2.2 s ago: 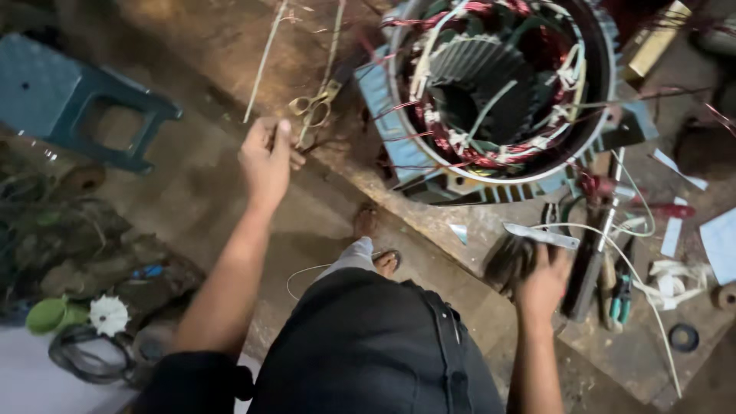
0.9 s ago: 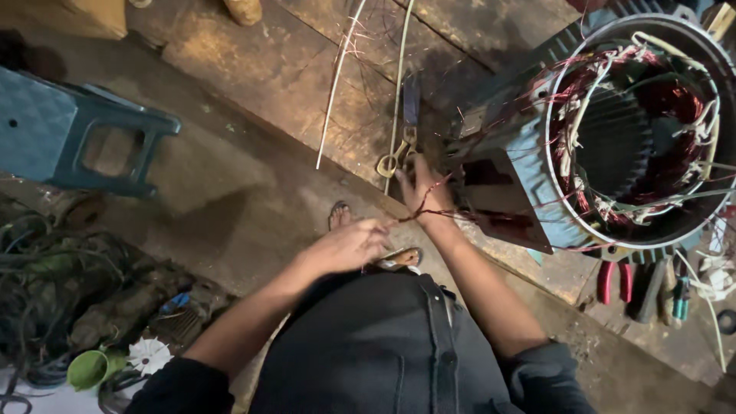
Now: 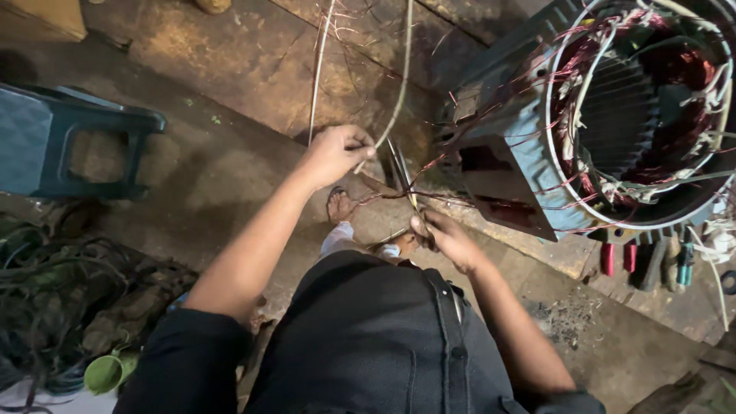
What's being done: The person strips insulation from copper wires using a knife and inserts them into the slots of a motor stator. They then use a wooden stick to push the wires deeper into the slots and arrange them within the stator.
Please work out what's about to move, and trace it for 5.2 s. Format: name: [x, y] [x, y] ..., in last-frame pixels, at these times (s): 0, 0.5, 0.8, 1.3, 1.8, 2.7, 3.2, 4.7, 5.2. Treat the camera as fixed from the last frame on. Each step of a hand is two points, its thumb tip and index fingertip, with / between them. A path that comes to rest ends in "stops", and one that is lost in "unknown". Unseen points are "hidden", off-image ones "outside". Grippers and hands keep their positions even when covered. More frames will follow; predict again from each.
brass-handled scissors: [413, 200] [404, 175] [404, 170] [402, 147] stops
long cream insulation sleeve: [408, 52] [414, 53] [417, 50] outside stops
short cream sleeve piece: hidden hidden hidden [339, 141] [539, 294] outside outside outside [683, 257]
copper lead wire: hidden hidden hidden hidden hidden outside outside outside [678, 261]
left hand: [381, 148]/[381, 143] [374, 138]/[383, 125] [376, 133]/[385, 120] [346, 139]/[350, 124] [602, 286]/[617, 249] outside outside outside [568, 188]/[600, 165]
right hand: [408, 214]/[410, 231] [407, 190]/[400, 204] [405, 190]/[401, 193] [418, 211]/[410, 197] [528, 296]/[525, 288] outside outside outside [729, 290]/outside

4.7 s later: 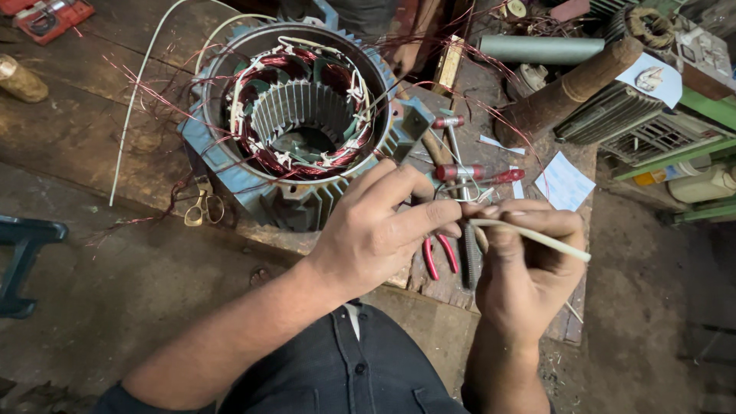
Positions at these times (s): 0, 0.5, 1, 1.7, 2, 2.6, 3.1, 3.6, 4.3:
steel knife blade: hidden hidden hidden [412, 227] [420, 224] [454, 211] [417, 243] [279, 360] [352, 296]
short cream sleeve piece: [531, 236] [350, 207] [331, 185] [308, 160] [299, 151] hidden hidden [258, 171] [282, 197]
copper lead wire: [463, 220] [394, 225] hidden hidden hidden [379, 168] [349, 199] [246, 241] [261, 258]
left hand: [448, 229]/[459, 208] [299, 186]/[309, 161] [289, 184]/[294, 173] [288, 168]/[281, 161] [285, 170]/[274, 153] [346, 167]/[340, 146] [307, 192]/[311, 178] [226, 117]/[219, 124] [255, 267]/[265, 264]
right hand: [500, 229]/[514, 229] [356, 216]/[365, 195] [314, 234]/[331, 210] [427, 229]/[424, 210] [428, 236]/[431, 217] [395, 207]/[409, 182] [372, 214]/[382, 213] [270, 328]/[271, 315] [355, 294]/[341, 276]

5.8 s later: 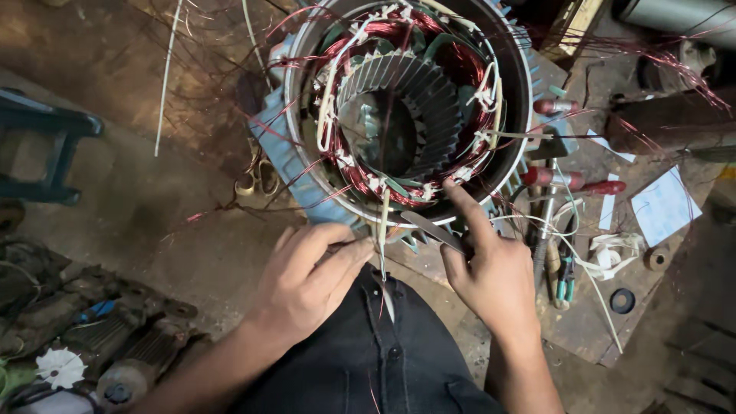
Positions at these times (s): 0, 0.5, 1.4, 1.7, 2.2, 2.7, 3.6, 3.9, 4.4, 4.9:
steel knife blade: [437, 232] [426, 267] [416, 256] [416, 257] [412, 259] [409, 260] [390, 250] [405, 256] [444, 289] [460, 292]
left hand: [367, 258]/[369, 242] [369, 247]/[356, 219] [301, 208]/[292, 195] [305, 216]/[299, 205] [320, 213]/[314, 200] [302, 167]/[289, 144] [295, 166]/[283, 159] [303, 136]/[293, 120] [328, 249]/[321, 240] [374, 244]/[366, 222]
right hand: [448, 248]/[456, 183] [440, 263]/[436, 201] [416, 266]/[412, 200] [416, 266]/[412, 201] [408, 264]/[410, 204] [413, 266]/[410, 205] [411, 266]/[409, 201] [414, 266]/[407, 199] [445, 286]/[447, 244] [467, 295]/[470, 256]

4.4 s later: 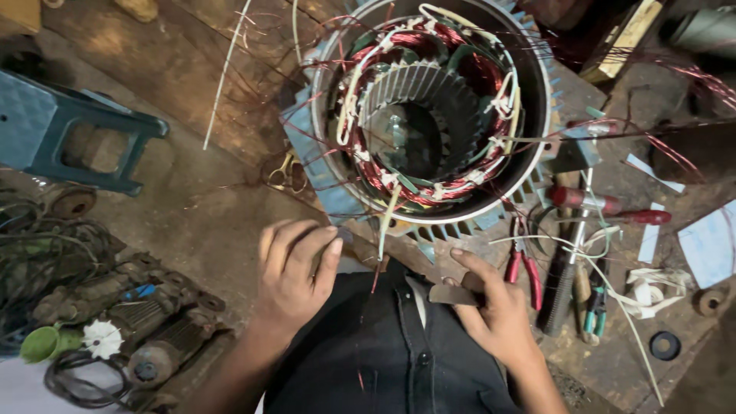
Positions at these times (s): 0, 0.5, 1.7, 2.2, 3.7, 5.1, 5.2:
steel knife blade: [454, 296] [473, 304] hidden [390, 285] [373, 283] [411, 292] [430, 287]
twisted copper lead wire: [229, 186] [229, 186] [229, 186] [257, 226] [256, 199] hidden hidden
left hand: [340, 238]/[332, 226] [382, 235]/[373, 210] [314, 214]/[298, 194] [258, 250]/[259, 238] [264, 207]/[259, 177] [281, 186]/[249, 144] [340, 224]/[327, 189]
right hand: [456, 294]/[460, 250] [481, 308]/[486, 268] [479, 261]/[487, 237] [410, 281]/[414, 233] [390, 290]/[374, 236] [420, 304]/[414, 250] [435, 301]/[435, 261]

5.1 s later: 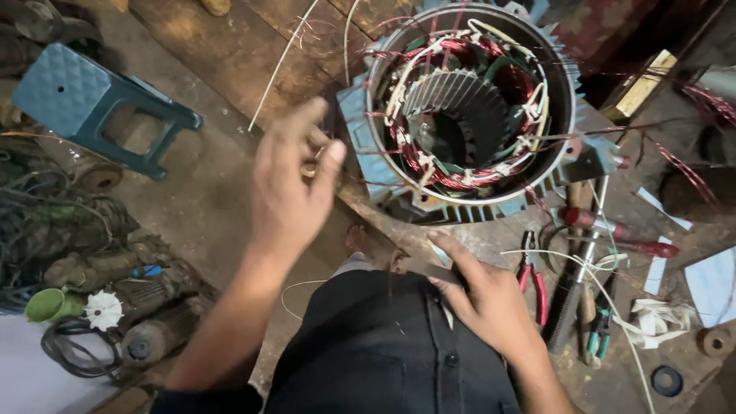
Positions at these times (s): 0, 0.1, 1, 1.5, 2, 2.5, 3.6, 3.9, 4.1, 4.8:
steel knife blade: [431, 271] [448, 271] [450, 277] [453, 269] [462, 270] [453, 259] [393, 275] [434, 236] [448, 236] [372, 264]
copper lead wire: [398, 241] [398, 241] [398, 241] [398, 241] [398, 241] [383, 248] [371, 255] [377, 244] [386, 259] [374, 258]
left hand: [338, 147]/[320, 106] [385, 185]/[381, 149] [406, 78]/[419, 79] [331, 126]/[330, 118] [392, 193]/[386, 169] [360, 256]/[377, 257] [366, 291]/[354, 265] [364, 255]/[397, 267] [372, 290]/[385, 274] [343, 306]/[354, 285]
right hand: [438, 285]/[439, 232] [452, 284]/[455, 247] [453, 290]/[455, 268] [448, 280]/[456, 262] [459, 283]/[458, 279] [458, 280]/[455, 273] [412, 287]/[415, 277] [443, 262]/[453, 258] [443, 269]/[447, 255] [399, 277]/[402, 268]

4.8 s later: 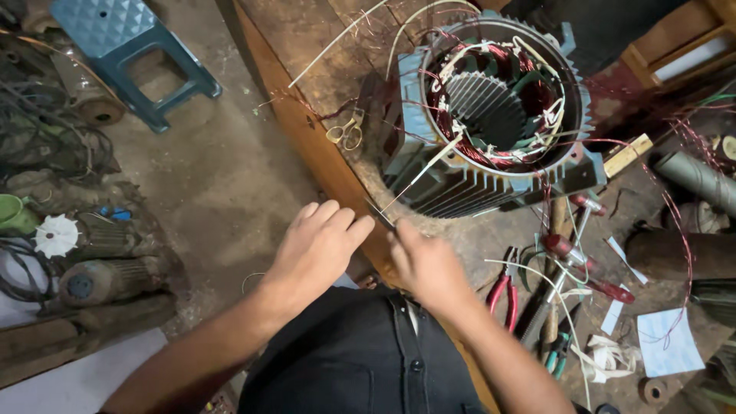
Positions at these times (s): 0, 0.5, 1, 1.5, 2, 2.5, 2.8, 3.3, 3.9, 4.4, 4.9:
steel knife blade: [383, 216] [423, 190] [409, 188] [409, 199] [374, 210] [376, 214] [391, 220] [378, 218] [374, 212] [391, 199] [393, 202]
left hand: [351, 239]/[365, 224] [361, 223]/[373, 215] [353, 236]/[367, 219] [376, 227]/[381, 223] [346, 234]/[363, 216] [351, 236]/[361, 221] [374, 236]/[378, 230] [338, 230]/[361, 213] [363, 231]/[368, 220] [346, 232]/[363, 211] [358, 228]/[365, 217]
right hand: [403, 234]/[409, 226] [421, 225]/[430, 224] [407, 226]/[414, 221] [409, 226]/[419, 223] [394, 230]/[403, 222] [402, 237]/[407, 228] [397, 236]/[408, 235] [390, 229]/[402, 223] [386, 233]/[398, 229] [394, 221]/[407, 219] [388, 226]/[397, 219]

